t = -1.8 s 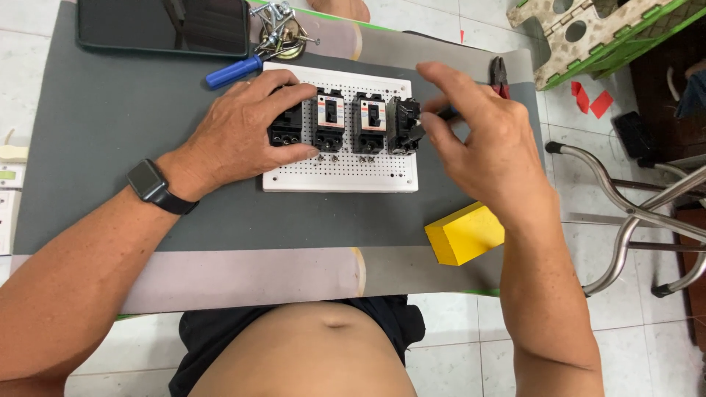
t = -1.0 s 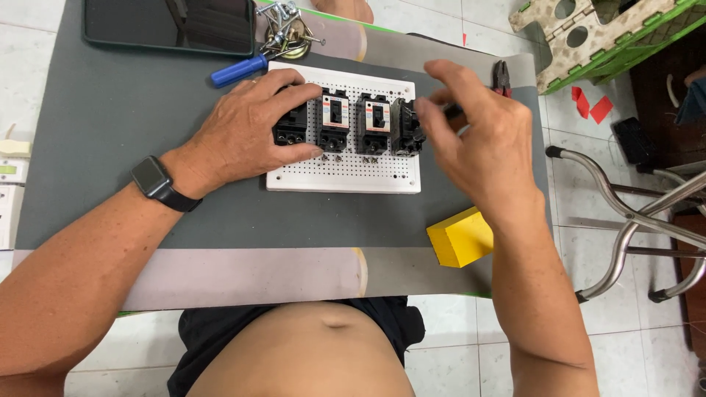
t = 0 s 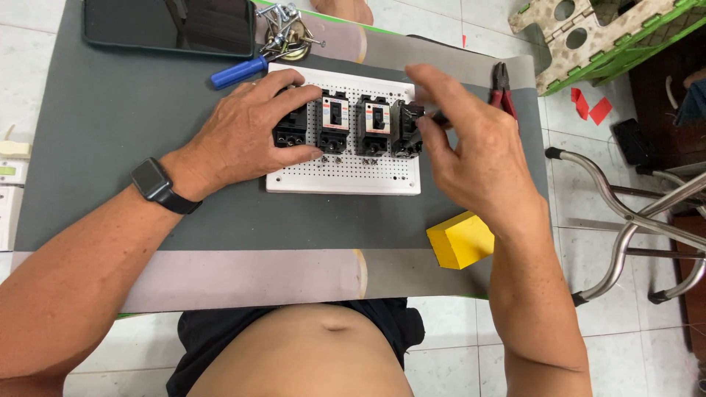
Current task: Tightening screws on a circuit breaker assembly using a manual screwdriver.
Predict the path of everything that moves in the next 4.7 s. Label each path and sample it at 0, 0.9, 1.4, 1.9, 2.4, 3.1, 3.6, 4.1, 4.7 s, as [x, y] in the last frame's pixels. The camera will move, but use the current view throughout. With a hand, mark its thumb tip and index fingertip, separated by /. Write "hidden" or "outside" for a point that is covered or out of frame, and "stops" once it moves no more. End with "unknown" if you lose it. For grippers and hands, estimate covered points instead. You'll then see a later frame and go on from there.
black screwdriver with blue band: [440, 117] [447, 121] [458, 116] [448, 116] [455, 113] [452, 119] [451, 115] [451, 118] [463, 112]
left hand: [313, 156]/[318, 91] [312, 156]/[317, 92] [312, 155]/[316, 92] [312, 155]/[317, 92] [311, 153]/[317, 91] [313, 154]/[317, 90] [312, 154]/[317, 91] [312, 153]/[318, 91] [355, 203]/[374, 153]
right hand: [429, 122]/[417, 71] [444, 134]/[447, 54] [450, 117]/[445, 79] [428, 115]/[424, 73] [433, 105]/[428, 80] [431, 109]/[430, 79] [435, 118]/[431, 66] [438, 119]/[435, 70] [446, 118]/[462, 60]

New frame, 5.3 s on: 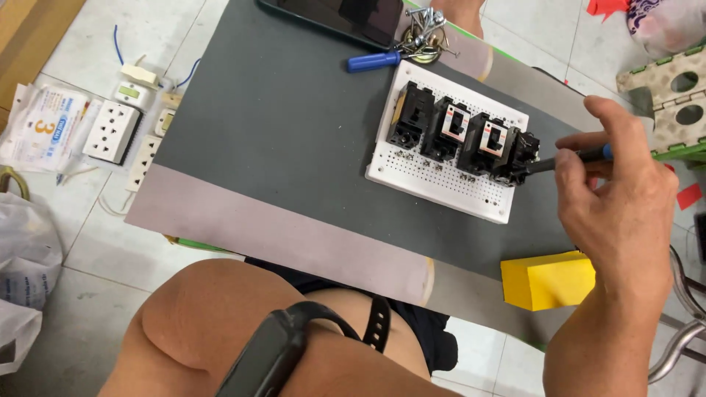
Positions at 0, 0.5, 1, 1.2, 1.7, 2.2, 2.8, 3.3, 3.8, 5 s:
black screwdriver with blue band: [585, 157] [584, 146] [603, 164] [598, 160] [606, 164] [590, 162] [629, 168] [590, 161] [595, 163] [578, 161]
right hand: [577, 161]/[594, 103] [569, 150]/[591, 94] [583, 169]/[594, 119] [575, 145]/[596, 126] [591, 157]/[589, 117] [568, 158]/[573, 129] [602, 172]/[614, 127] [585, 161]/[579, 136] [581, 162]/[579, 135] [569, 170]/[560, 137]

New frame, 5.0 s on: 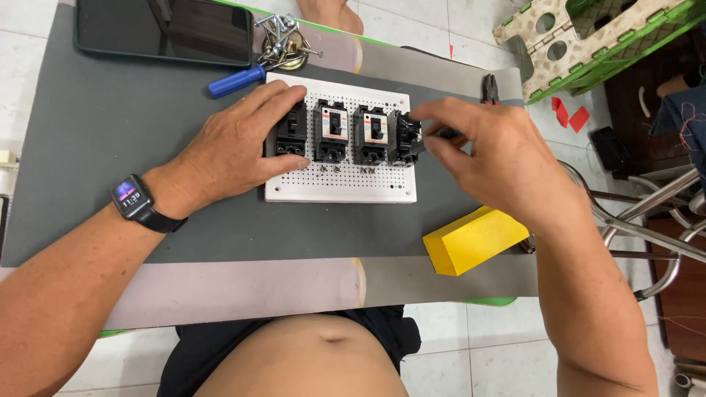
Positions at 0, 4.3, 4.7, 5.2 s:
black screwdriver with blue band: [443, 132] hidden hidden [402, 135]
left hand: [296, 163]/[299, 89] [268, 165]/[276, 109] [268, 176]/[268, 115] [263, 171]/[267, 104]
right hand: [440, 142]/[421, 114] [384, 149]/[381, 137] [410, 145]/[405, 122] [400, 144]/[376, 114]

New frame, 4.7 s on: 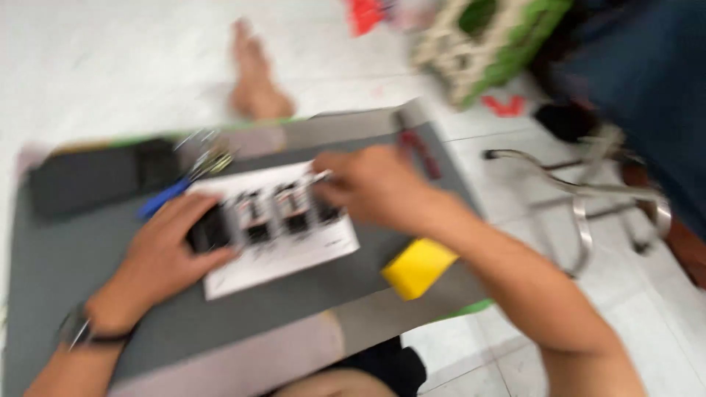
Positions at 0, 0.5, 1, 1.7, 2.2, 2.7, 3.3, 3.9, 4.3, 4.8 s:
black screwdriver with blue band: hidden [319, 185] [329, 181] [336, 182] [333, 187] [323, 181] [325, 188] [330, 182] [326, 188] [333, 183]
right hand: [329, 192]/[317, 174] [322, 192]/[290, 176] [318, 188]/[304, 172] [324, 185]/[312, 168] [333, 194]/[303, 174] [312, 190]/[294, 160] [329, 193]/[289, 172] [327, 188]/[298, 160] [327, 194]/[290, 165] [329, 190]/[298, 158]

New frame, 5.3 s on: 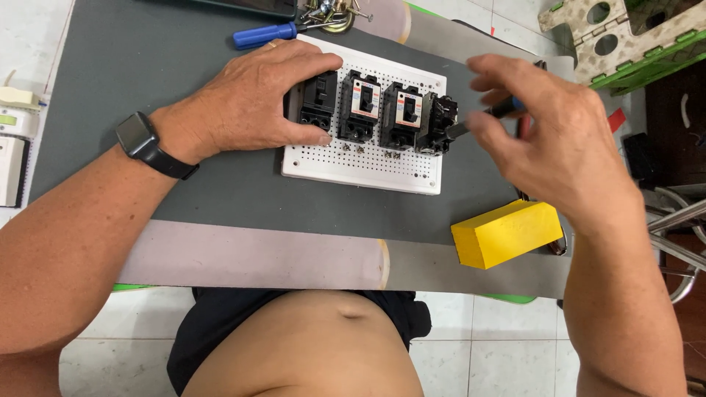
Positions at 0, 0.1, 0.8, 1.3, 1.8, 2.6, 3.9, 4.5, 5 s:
right hand: [482, 115]/[481, 59] [486, 94]/[491, 63] [482, 104]/[479, 65] [488, 123]/[472, 64] [483, 98]/[483, 75] [492, 105]/[482, 80] [490, 122]/[474, 69] [495, 109]/[488, 72] [486, 113]/[487, 73]

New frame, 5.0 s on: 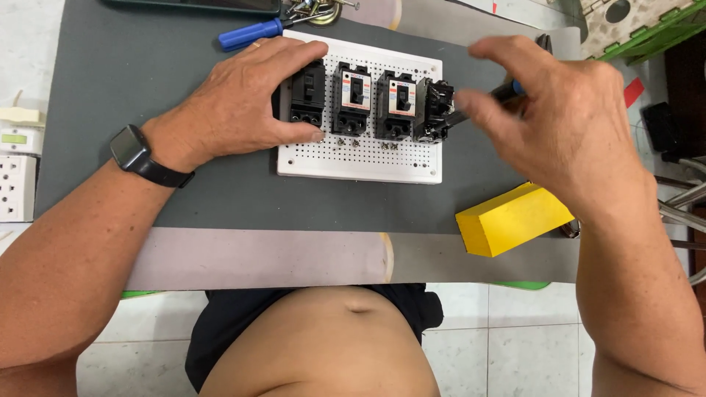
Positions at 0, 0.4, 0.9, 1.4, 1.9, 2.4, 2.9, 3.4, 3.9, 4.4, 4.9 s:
black screwdriver with blue band: [499, 95] [497, 99] [494, 104] [496, 102] [505, 105] [494, 108] [507, 107] [501, 132] [495, 140] [494, 144] [488, 150]
small metal screw: hidden hidden hidden hidden hidden hidden [447, 127] [424, 155] [418, 164] stops
right hand: [480, 93]/[479, 50] [487, 93]/[475, 52] [481, 109]/[474, 56] [491, 105]/[474, 59] [486, 103]/[486, 59] [480, 115]/[478, 53] [498, 115]/[485, 52] [492, 140]/[481, 83] [482, 146]/[475, 96] [482, 151]/[474, 101] [476, 156]/[465, 111]

